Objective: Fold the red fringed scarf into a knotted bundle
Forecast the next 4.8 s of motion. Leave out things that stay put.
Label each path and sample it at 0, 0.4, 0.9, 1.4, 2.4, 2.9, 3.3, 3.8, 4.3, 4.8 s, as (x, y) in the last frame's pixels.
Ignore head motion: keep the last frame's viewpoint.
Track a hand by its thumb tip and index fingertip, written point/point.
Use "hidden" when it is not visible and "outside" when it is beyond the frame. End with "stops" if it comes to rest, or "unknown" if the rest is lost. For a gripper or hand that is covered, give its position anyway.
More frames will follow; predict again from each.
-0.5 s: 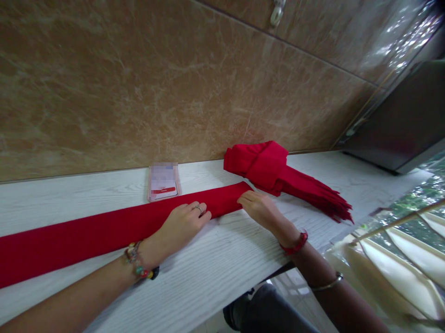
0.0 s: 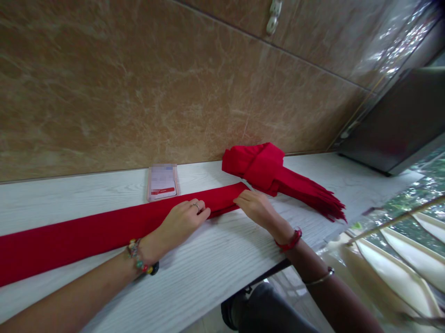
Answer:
red fringed scarf: (76, 240) (71, 241) (79, 238) (93, 232) (95, 233) (94, 233) (87, 236) (45, 249) (15, 261) (18, 259)
left hand: (201, 213)/(205, 213) (203, 217)/(206, 218) (200, 217)/(209, 220) (229, 210)/(228, 210) (231, 210)/(231, 211) (235, 212)/(238, 212) (238, 222)/(247, 215) (225, 232)/(228, 212) (166, 247)/(174, 226) (153, 235)/(164, 230)
right hand: (236, 201)/(237, 207) (239, 204)/(239, 210) (241, 204)/(241, 211) (258, 199)/(251, 200) (253, 203)/(251, 207) (255, 202)/(254, 208) (255, 202)/(252, 206) (237, 204)/(232, 193) (221, 213)/(215, 199) (199, 222)/(194, 222)

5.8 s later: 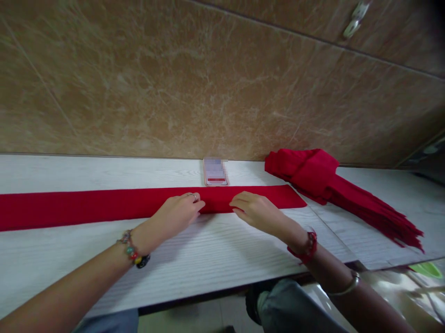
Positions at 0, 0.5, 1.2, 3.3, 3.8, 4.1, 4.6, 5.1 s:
red fringed scarf: (129, 204) (113, 207) (123, 209) (93, 216) (113, 210) (115, 212) (127, 208) (104, 211)
left hand: (197, 211)/(201, 208) (168, 211)/(179, 211) (121, 217)/(129, 213) unknown
right hand: (233, 209)/(231, 211) (218, 212)/(217, 214) (164, 218)/(164, 218) outside/(6, 225) outside outside unknown

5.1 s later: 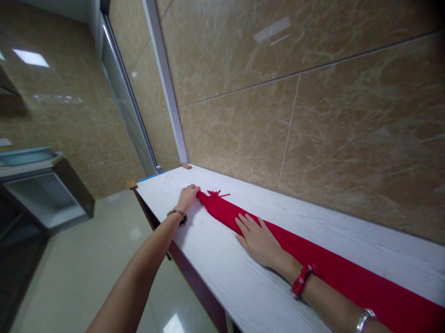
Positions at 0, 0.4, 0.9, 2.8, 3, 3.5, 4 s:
red fringed scarf: (306, 253) (302, 254) (305, 256) (298, 252) stops
left hand: (197, 197)/(201, 192) (207, 209)/(216, 199) (195, 193)/(203, 190) unknown

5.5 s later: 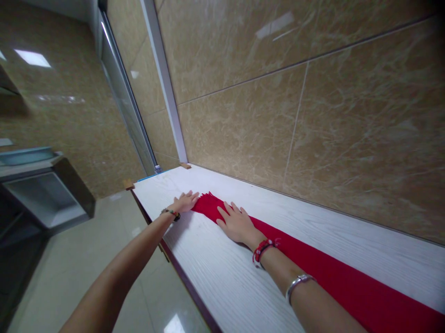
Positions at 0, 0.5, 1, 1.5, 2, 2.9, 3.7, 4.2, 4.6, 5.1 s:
red fringed scarf: (313, 266) (333, 274) (383, 304) (409, 318) (443, 330) (411, 312) (432, 325) (408, 307) outside (426, 292)
left hand: (200, 198)/(201, 193) (214, 216)/(221, 212) (245, 218)/(253, 211) unknown
right hand: (217, 220)/(219, 208) (239, 233)/(240, 217) (276, 256)/(278, 229) outside unknown

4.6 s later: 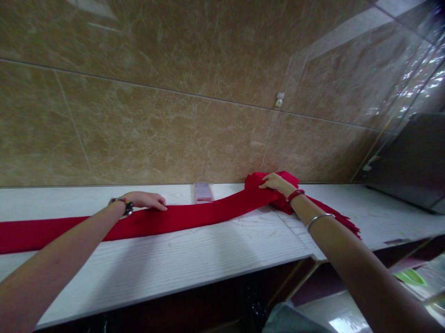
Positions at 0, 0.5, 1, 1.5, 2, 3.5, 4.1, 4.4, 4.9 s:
red fringed scarf: (139, 224) (143, 212) (138, 212) (144, 212) (142, 213) (139, 218) (141, 218) (144, 215) (144, 216)
left hand: (168, 211)/(163, 213) (184, 195)/(184, 191) (185, 214)/(188, 205) (197, 226)/(195, 218) (195, 213)/(198, 207) (193, 227)/(194, 212) (206, 224)/(206, 209) (201, 223)/(197, 209) (204, 228)/(198, 212)
right hand: (260, 187)/(261, 187) (263, 174)/(264, 173) (189, 229)/(184, 225) (213, 203)/(212, 199) (219, 199)/(217, 201) (220, 208)/(220, 197) (225, 200)/(220, 190) (218, 203)/(217, 191) (214, 209)/(218, 196)

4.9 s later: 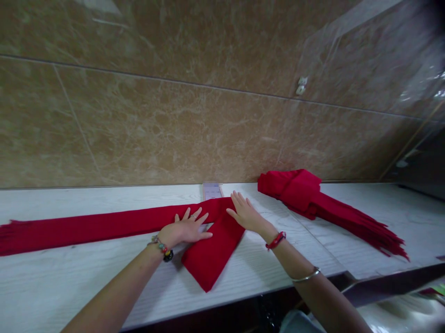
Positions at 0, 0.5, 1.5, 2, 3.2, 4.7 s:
left hand: (215, 235)/(208, 216) (217, 227)/(212, 211) (218, 239)/(222, 230) (221, 229)/(224, 223) (216, 235)/(211, 217) (203, 219)/(195, 207)
right hand: (226, 212)/(229, 198) (229, 211)/(236, 196) (240, 209)/(229, 204) (247, 208)/(241, 205) (221, 224)/(227, 207) (225, 213)/(230, 197)

